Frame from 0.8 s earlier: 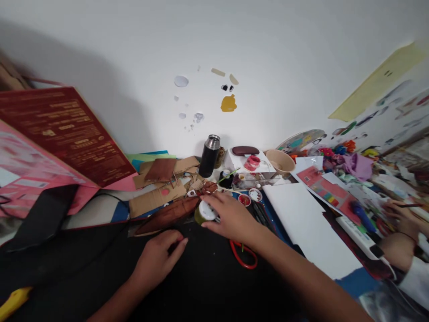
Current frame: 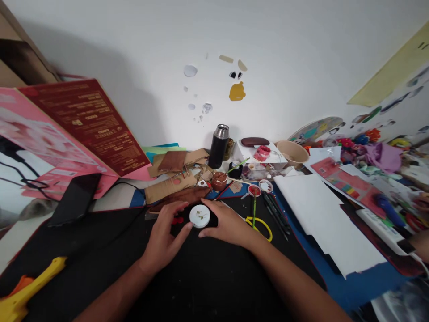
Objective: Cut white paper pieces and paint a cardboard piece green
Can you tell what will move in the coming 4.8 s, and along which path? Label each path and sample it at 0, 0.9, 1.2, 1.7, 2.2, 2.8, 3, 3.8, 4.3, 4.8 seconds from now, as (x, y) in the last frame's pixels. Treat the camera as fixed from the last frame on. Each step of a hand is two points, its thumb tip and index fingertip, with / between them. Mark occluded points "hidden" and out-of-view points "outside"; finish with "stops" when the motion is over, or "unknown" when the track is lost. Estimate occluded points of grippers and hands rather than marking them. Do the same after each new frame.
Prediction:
green paint jar: (200, 221) (207, 223) (206, 224) (204, 225) (204, 227) (206, 227) (207, 224) (207, 229) (207, 233) (205, 235)
white jar lid: (199, 215) (201, 217) (199, 218) (198, 219) (199, 221) (203, 222) (205, 217) (205, 223) (207, 230) (196, 226)
left hand: (188, 220)/(188, 204) (202, 229)/(207, 216) (199, 228)/(204, 212) (204, 229)/(204, 212) (202, 225)/(198, 212) (206, 229)/(201, 218) (206, 219)/(199, 213) (208, 234)/(209, 213) (196, 239)/(221, 223) (201, 228)/(185, 226)
right hand: (199, 237)/(197, 199) (194, 236)/(199, 214) (195, 235)/(197, 214) (194, 236)/(198, 214) (196, 237)/(197, 215) (193, 244)/(195, 221) (195, 239)/(200, 224) (195, 246)/(198, 217) (196, 245)/(198, 217) (192, 255)/(198, 232)

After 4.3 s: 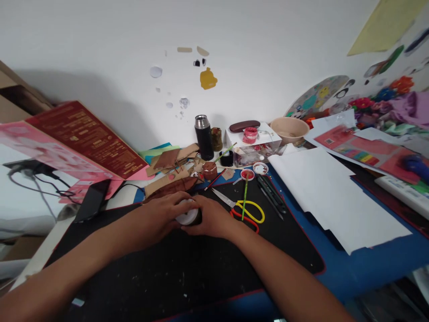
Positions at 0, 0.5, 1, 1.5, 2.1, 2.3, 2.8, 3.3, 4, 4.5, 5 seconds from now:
white jar lid: (187, 214) (183, 213) (188, 214) (187, 212) (185, 214) (185, 210) (184, 216) (184, 211) (174, 205) (155, 233) (157, 225)
left hand: (178, 223)/(201, 207) (188, 214)/(174, 214) (191, 224)/(191, 207) (193, 217)/(185, 209) (187, 223)/(190, 207) (192, 213)/(179, 208) (176, 223)/(194, 208) (191, 215)/(174, 209) (184, 211)/(174, 204) (160, 241)/(156, 223) (162, 224)/(158, 213)
right hand: (183, 230)/(185, 205) (180, 238)/(187, 219) (186, 230)/(186, 208) (186, 230)/(188, 211) (183, 235)/(188, 209) stops

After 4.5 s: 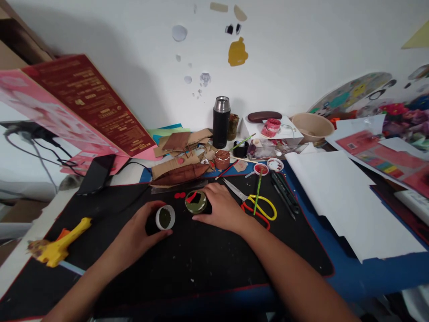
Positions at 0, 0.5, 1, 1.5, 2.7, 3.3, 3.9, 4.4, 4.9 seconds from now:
white jar lid: (165, 217) (165, 210) (181, 213) stops
small red scrap: (192, 197) (192, 197) hidden hidden hidden (186, 195) (169, 189) (208, 166) (218, 171)
left hand: (168, 225)/(163, 206) (172, 209)/(167, 196) (195, 195)/(188, 197) unknown

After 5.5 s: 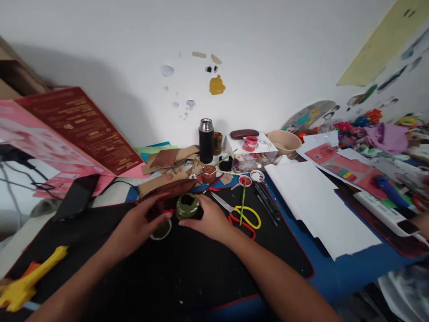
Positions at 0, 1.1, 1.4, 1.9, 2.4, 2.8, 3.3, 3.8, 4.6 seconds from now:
green paint jar: (188, 207) (181, 206) (179, 209) (197, 203) (230, 191) (228, 190) (227, 185) stops
green-handled paintbrush: (242, 205) (242, 205) (241, 206) (258, 193) (287, 190) (283, 194) (276, 191) (238, 202) (216, 214)
left hand: (171, 212)/(169, 196) (188, 212)/(183, 194) (186, 216)/(182, 199) (203, 211)/(200, 194) (230, 200)/(233, 184) (232, 201)/(229, 178) (222, 197)/(222, 171) (146, 187)/(145, 182) (152, 192)/(153, 193)
right hand: (176, 225)/(184, 199) (243, 196)/(239, 192) (246, 203)/(238, 199) (253, 189)/(245, 185) (277, 189)/(273, 188) (278, 190)/(269, 192) (276, 185)/(267, 190) (241, 194)/(234, 203) (218, 206)/(213, 212)

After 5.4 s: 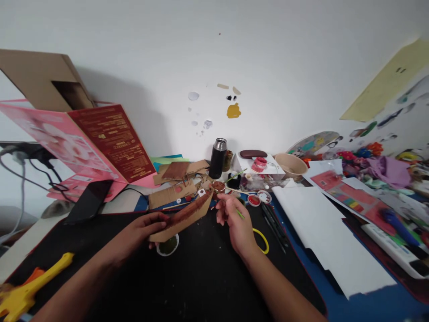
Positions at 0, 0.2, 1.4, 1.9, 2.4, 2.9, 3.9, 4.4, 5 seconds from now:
green-handled paintbrush: (236, 210) (233, 214) (234, 207) (277, 197) (264, 199) (253, 193) (253, 198) stops
long brown-painted cardboard piece: (184, 217) (188, 225) (175, 196) (175, 200) (206, 231) (217, 236) stops
left hand: (173, 224)/(171, 222) (177, 228)/(175, 227) (162, 206)/(160, 200) (173, 207)/(169, 199) (200, 244)/(198, 219) (214, 219)/(215, 196) (235, 216)/(235, 204) stops
right hand: (228, 199)/(218, 198) (221, 202)/(214, 200) (232, 199)/(223, 203) (280, 184)/(268, 196) (254, 191)/(253, 206) (245, 190)/(246, 203) (245, 194)/(245, 204) stops

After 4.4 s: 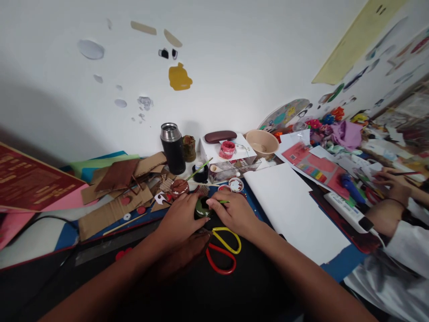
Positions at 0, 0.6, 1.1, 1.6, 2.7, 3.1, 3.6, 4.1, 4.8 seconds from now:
green-handled paintbrush: (221, 202) (218, 201) (221, 202) (227, 196) (223, 201) (223, 207) (223, 201) stops
right hand: (207, 199)/(212, 211) (206, 199)/(211, 210) (207, 198)/(211, 214) (214, 191)/(217, 210) (212, 196)/(215, 211) (211, 198)/(216, 213) (210, 196)/(213, 210) (209, 199)/(214, 214) (209, 201)/(213, 212)

